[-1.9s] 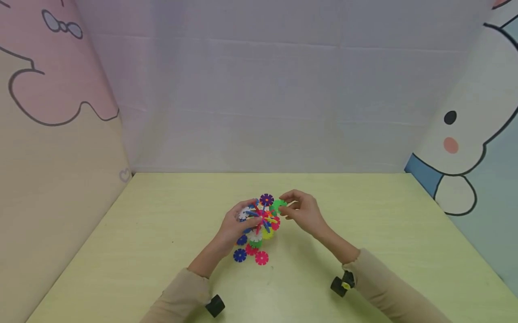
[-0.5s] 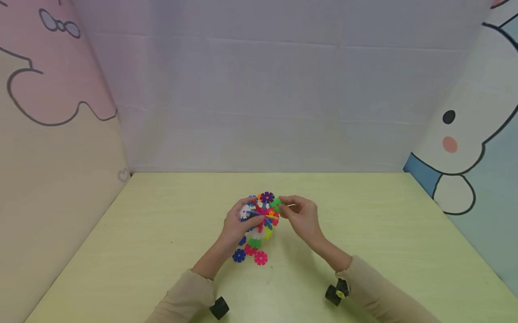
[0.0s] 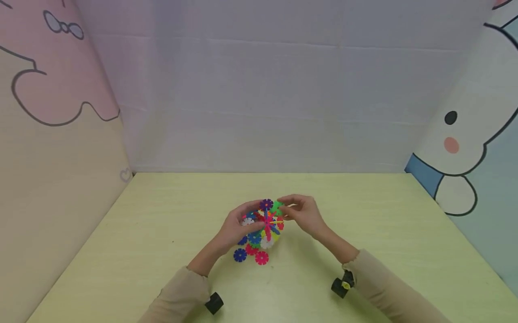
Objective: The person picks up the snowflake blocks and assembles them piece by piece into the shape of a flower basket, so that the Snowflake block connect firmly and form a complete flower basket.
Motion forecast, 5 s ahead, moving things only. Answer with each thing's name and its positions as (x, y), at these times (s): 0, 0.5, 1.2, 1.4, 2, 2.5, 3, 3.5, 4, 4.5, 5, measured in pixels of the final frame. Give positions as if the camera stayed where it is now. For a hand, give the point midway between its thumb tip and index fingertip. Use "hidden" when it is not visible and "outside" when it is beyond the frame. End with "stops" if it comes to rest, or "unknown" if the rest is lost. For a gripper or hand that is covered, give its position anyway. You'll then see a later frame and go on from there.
multicolored snowflake block basket: (264, 223) (246, 218) (246, 219) (248, 219) (259, 217) (259, 220) (260, 219) (261, 218) (263, 216) (263, 229) (245, 225)
green snowflake block: (277, 209) (259, 201) (259, 203) (261, 203) (269, 199) (271, 202) (271, 201) (269, 200) (272, 197) (267, 210) (247, 205)
green snowflake block: hidden (278, 206) (279, 205) (283, 206) (280, 208) (280, 209) (278, 208) (278, 208) (279, 205) (276, 213) (259, 208)
left hand: (262, 212) (243, 205) (242, 206) (244, 206) (254, 206) (254, 210) (257, 210) (258, 209) (261, 207) (262, 213) (243, 209)

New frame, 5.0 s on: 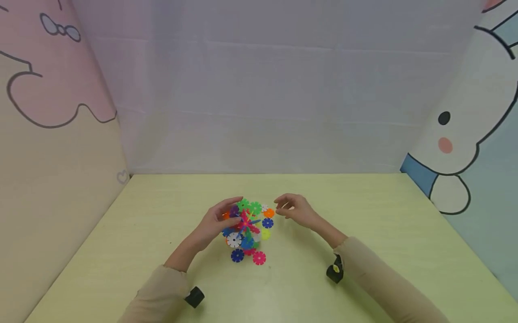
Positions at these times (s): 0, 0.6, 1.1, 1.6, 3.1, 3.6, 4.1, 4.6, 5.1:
multicolored snowflake block basket: (243, 225) (237, 226) (248, 222) (256, 222) (259, 219) (258, 229) (241, 223) (245, 222) (258, 219)
green snowflake block: (244, 205) (237, 207) (248, 204) (254, 204) (255, 203) (249, 215) (229, 209) (233, 208) (246, 208)
green snowflake block: (256, 208) (249, 210) (260, 205) (266, 205) (268, 202) (261, 211) (241, 203) (244, 202) (257, 200)
dark blue snowflake block: (268, 223) (269, 223) (273, 213) (277, 214) (276, 209) (273, 214) (253, 206) (257, 203) (270, 201)
orange snowflake block: (269, 214) (269, 214) hidden hidden hidden hidden (274, 216) (278, 216) (280, 210)
left hand: (241, 209) (234, 210) (245, 208) (253, 209) (259, 209) (255, 216) (237, 210) (240, 209) (254, 208)
right hand: (273, 209) (267, 224) (270, 212) (273, 213) (274, 207) (269, 212) (272, 212) (275, 215) (277, 208)

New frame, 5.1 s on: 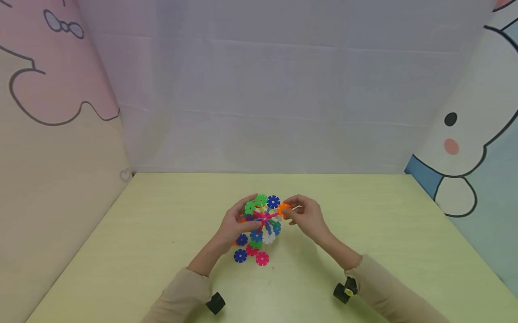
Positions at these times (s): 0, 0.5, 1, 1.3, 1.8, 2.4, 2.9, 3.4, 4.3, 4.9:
multicolored snowflake block basket: (262, 220) (263, 219) (264, 217) (265, 227) (247, 224) (235, 222) (256, 221) (260, 223) (255, 217) (230, 209)
green snowflake block: (250, 208) (251, 209) (252, 209) (257, 214) (238, 214) hidden hidden hidden hidden hidden
green snowflake block: (261, 200) (262, 200) (262, 199) (259, 209) (239, 208) (225, 208) (247, 207) (251, 210) (244, 209) (218, 202)
dark blue snowflake block: (274, 202) (274, 200) (273, 198) (267, 207) (247, 205) (233, 203) (255, 200) (258, 203) (249, 200) (222, 194)
orange snowflake block: (284, 211) (283, 207) (281, 207) (277, 211) (258, 207) (246, 204) (267, 202) (270, 204) (261, 199) (234, 191)
yellow snowflake block: (269, 235) (269, 235) (269, 235) (269, 235) (269, 235) (269, 233) (279, 209) (280, 211) (273, 207) (245, 198)
left hand: (258, 208) (258, 207) (260, 207) (260, 212) (244, 211) (231, 210) (252, 208) (257, 208) (251, 205) (225, 198)
right hand: (281, 208) (280, 205) (280, 204) (276, 208) (272, 207) (269, 232) (279, 208) (280, 209) (274, 210) (254, 243)

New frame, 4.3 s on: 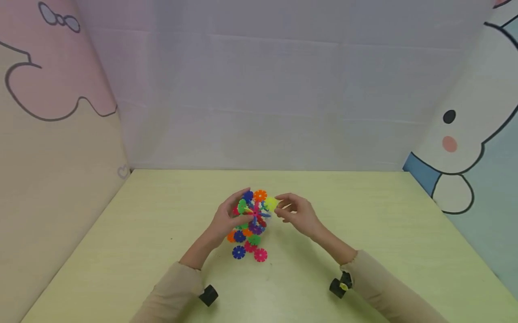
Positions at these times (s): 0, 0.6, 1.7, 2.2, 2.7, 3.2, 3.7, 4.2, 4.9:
multicolored snowflake block basket: (253, 214) (228, 206) (255, 207) (261, 209) (262, 208) (263, 209) (260, 217) (241, 213) (235, 208)
green snowflake block: (243, 205) (216, 199) (243, 202) (251, 205) (252, 206) (254, 208) hidden hidden hidden
dark blue snowflake block: (248, 196) (221, 191) (247, 192) (255, 193) (255, 194) (256, 196) (250, 208) (229, 204) (222, 200)
orange snowflake block: (260, 196) (233, 188) (259, 189) (265, 191) (266, 191) (266, 192) (258, 199) (236, 196) (229, 192)
yellow snowflake block: (272, 204) (244, 195) (271, 195) (276, 195) (277, 195) (277, 193) (270, 197) (249, 194) (241, 190)
green snowflake block: (254, 240) (254, 238) (280, 207) (281, 207) (280, 207) (281, 204) (278, 207) (257, 202) (251, 197)
left hand: (249, 202) (223, 195) (250, 198) (258, 202) (259, 204) (257, 201) (255, 206) (234, 202) (226, 198)
right hand: (273, 207) (253, 240) (280, 206) (280, 204) (279, 206) (281, 202) (276, 205) (267, 225) (265, 258)

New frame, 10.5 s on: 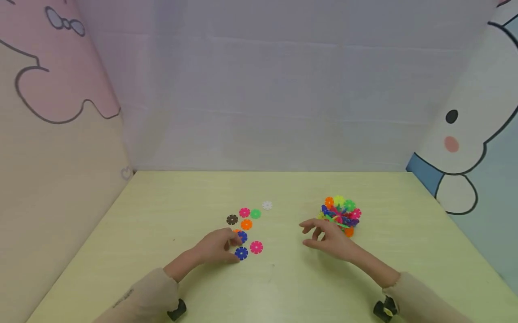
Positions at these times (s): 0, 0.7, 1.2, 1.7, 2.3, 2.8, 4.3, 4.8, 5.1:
dark blue snowflake block: (241, 253) (237, 244) (247, 231) (255, 220) (260, 220) (241, 222) (260, 236) (262, 235) (255, 232)
pink snowflake block: (257, 247) (257, 247) (258, 251) (268, 218) (269, 217) (248, 218) (266, 226) (268, 227) (260, 221)
white snowflake block: (267, 205) (267, 205) (267, 205) (267, 205) (267, 205) (267, 205) (273, 217) (272, 219) (264, 212)
left hand: (239, 253) (236, 244) (246, 229) (253, 217) (257, 219) (241, 220) (258, 232) (260, 232) (252, 229)
right hand: (300, 235) (257, 246) (258, 250) (266, 218) (267, 219) (264, 202) (271, 215) (269, 216) (262, 209)

